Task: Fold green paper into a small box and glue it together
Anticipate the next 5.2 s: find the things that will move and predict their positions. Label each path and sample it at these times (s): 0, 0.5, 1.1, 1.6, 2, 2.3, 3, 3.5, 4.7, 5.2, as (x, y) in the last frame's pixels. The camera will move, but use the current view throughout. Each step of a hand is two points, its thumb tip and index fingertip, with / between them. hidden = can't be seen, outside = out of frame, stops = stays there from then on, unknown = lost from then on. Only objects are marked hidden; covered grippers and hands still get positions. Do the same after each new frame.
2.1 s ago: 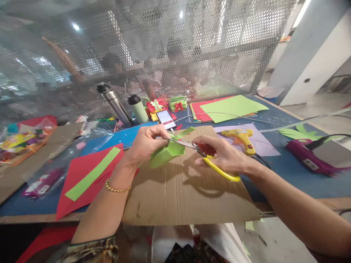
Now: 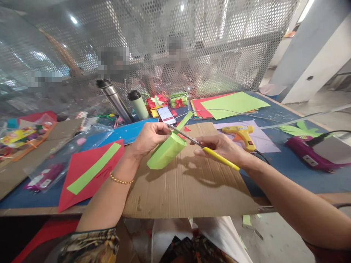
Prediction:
green folded paper box: (166, 152) (178, 157) (183, 160) (183, 162) (184, 162) (183, 165) (183, 167) (184, 168) (187, 161) (189, 158)
yellow and red handled scissors: (202, 147) (200, 146) (211, 151) stops
left hand: (177, 140)/(170, 137) (192, 146)/(180, 147) (187, 149)/(187, 151) (190, 150)/(190, 153) (193, 149)/(191, 149) (200, 151)/(196, 150) (191, 151)/(193, 156) (193, 151)/(195, 158) (198, 150)/(193, 154) (198, 148)/(193, 153)
right hand: (191, 153)/(196, 154) (205, 147)/(202, 142) (198, 145)/(195, 150) (199, 150)/(193, 153) (199, 149)/(197, 153) (199, 149)/(199, 155) (198, 151)/(197, 156) (199, 152)/(198, 157) (201, 147)/(200, 152) (224, 115)/(219, 129)

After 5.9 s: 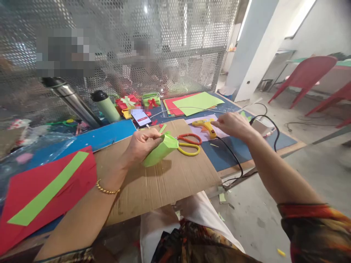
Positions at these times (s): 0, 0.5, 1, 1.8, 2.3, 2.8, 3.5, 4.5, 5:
green folded paper box: (161, 150) (161, 152) (159, 151) (153, 144) stops
yellow hot glue gun: (206, 126) (210, 118) (203, 102) (191, 118) (189, 121) (187, 123) (188, 128) stops
left hand: (169, 140)/(165, 142) (169, 139)/(165, 144) (166, 137)/(165, 141) (158, 131)/(157, 137) stops
right hand: (211, 121)/(218, 128) (207, 122)/(214, 127) (194, 113)/(198, 114) (184, 135)/(185, 137) unknown

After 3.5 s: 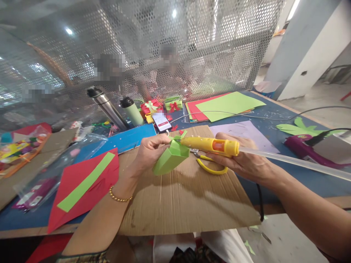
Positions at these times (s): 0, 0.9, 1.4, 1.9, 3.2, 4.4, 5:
green folded paper box: (171, 157) (170, 156) (170, 157) (169, 155) (174, 165) (175, 165) (177, 165)
yellow hot glue gun: (214, 147) (214, 146) (215, 146) (223, 138) (240, 119) (242, 141) (242, 141)
left hand: (176, 144)/(176, 148) (175, 144)/(173, 149) (176, 145)/(175, 148) (174, 143)/(171, 149) (185, 155)/(181, 157) (181, 152)/(182, 152) (185, 152)/(183, 154)
right hand: (205, 154)/(211, 157) (207, 152)/(221, 155) (206, 152)/(215, 154) (211, 147)/(214, 152) (238, 126)/(239, 123) (176, 138)/(182, 143) (180, 148)/(184, 151)

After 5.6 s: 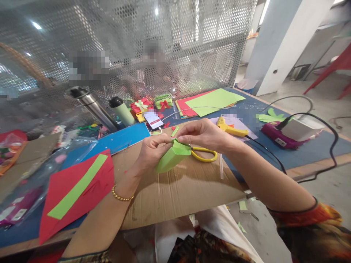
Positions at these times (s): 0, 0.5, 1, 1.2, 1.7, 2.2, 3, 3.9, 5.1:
left hand: (179, 142)/(178, 145) (180, 145)/(179, 147) (179, 146)/(180, 148) (180, 145)/(179, 149) (180, 147)/(179, 152) (180, 147)/(179, 150) (178, 146)/(178, 149) (180, 146)/(178, 151) (182, 149)/(181, 152)
right hand: (175, 142)/(175, 142) (177, 144)/(178, 145) (181, 143)/(183, 146) (181, 142)/(183, 147) (188, 145)/(187, 149) (185, 143)/(189, 147) (184, 141)/(184, 145) (188, 145)/(188, 150) (186, 146)/(190, 152)

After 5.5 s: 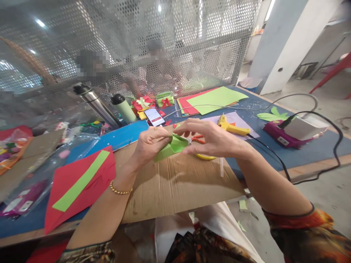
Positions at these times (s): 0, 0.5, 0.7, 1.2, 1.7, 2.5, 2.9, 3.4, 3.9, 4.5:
green folded paper box: (172, 148) (170, 153) (170, 153) (172, 140) (169, 119) (176, 130) (176, 132) (176, 134) (179, 135) (180, 138)
left hand: (176, 136)/(175, 141) (177, 141)/(175, 144) (177, 143)/(176, 145) (156, 121)/(166, 127) (172, 130)/(181, 130) (174, 135)/(175, 135) (173, 133)/(171, 133) (176, 136)/(170, 130) (179, 140)/(173, 131) (181, 143)/(177, 133)
right hand: (179, 152)/(174, 137) (176, 151)/(176, 142) (177, 150)/(177, 142) (180, 136)/(179, 130) (175, 139)/(170, 135) (182, 129)/(182, 116) (183, 134)/(180, 117) (182, 130)/(180, 123) (182, 121)/(191, 131) (179, 134)/(176, 131)

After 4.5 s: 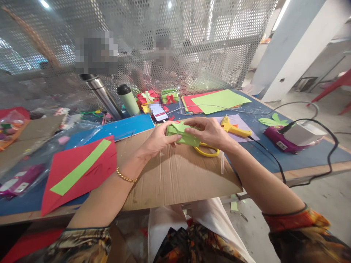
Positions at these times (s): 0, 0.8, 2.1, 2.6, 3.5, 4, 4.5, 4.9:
green folded paper box: (183, 134) (185, 137) (183, 135) (179, 131) (154, 141) stops
long green paper strip: (82, 167) (82, 167) (82, 167) (82, 167) (82, 167) (95, 156) (137, 143) (171, 144)
left hand: (186, 138)/(181, 128) (184, 144)/(184, 129) (183, 137)/(180, 127) (177, 132)/(174, 124) (121, 141)/(119, 133) (92, 163)/(95, 167) (137, 137)/(139, 141) (169, 141)/(169, 145)
right hand: (184, 129)/(181, 126) (187, 128)/(193, 137) (190, 123)/(185, 126) (190, 119)/(188, 122) (191, 119)/(200, 127) (192, 127)/(192, 128) (191, 124)/(193, 127) (190, 118)/(186, 121)

